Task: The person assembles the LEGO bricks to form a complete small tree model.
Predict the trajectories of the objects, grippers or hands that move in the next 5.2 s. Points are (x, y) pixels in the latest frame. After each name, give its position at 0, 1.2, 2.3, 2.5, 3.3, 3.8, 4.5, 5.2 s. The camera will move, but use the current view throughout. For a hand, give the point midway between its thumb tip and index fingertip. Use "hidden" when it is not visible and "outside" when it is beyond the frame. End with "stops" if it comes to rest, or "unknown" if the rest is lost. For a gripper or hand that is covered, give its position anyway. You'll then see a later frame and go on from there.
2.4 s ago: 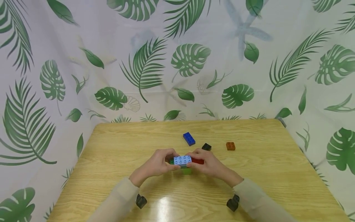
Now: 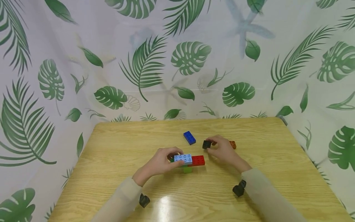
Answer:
black square LEGO brick: (207, 144) (197, 156) stops
right hand: (210, 142) (200, 153) (199, 155) (199, 155) (199, 156) (199, 140) (197, 135) (196, 136)

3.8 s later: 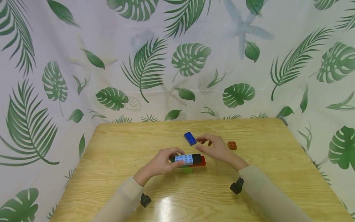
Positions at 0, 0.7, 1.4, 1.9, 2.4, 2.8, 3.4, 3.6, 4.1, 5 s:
dark blue rectangular LEGO brick: (190, 138) (190, 138) (190, 137) (191, 138) (192, 137) (190, 143) (189, 154) stops
right hand: (200, 141) (197, 136) (196, 137) (198, 137) (199, 136) (198, 142) (197, 151) stops

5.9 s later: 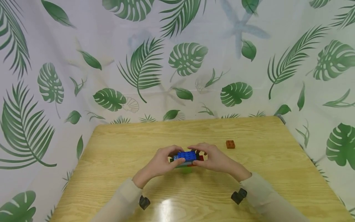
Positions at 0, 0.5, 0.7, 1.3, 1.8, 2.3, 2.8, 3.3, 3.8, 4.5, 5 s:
orange-brown square LEGO brick: (230, 144) (230, 144) (230, 144) (230, 144) (230, 144) (222, 142) (208, 142) (195, 145) (189, 151) (186, 153) (187, 154)
right hand: (195, 152) (214, 138) (219, 138) (228, 140) (229, 141) (222, 139) (209, 139) (197, 144) (191, 149) (189, 151) (189, 152)

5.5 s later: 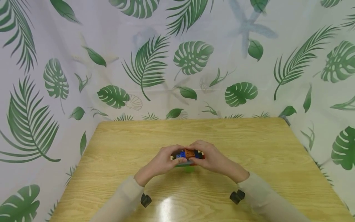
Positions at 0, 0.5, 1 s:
orange-brown square LEGO brick: (190, 154) (190, 152) (189, 146)

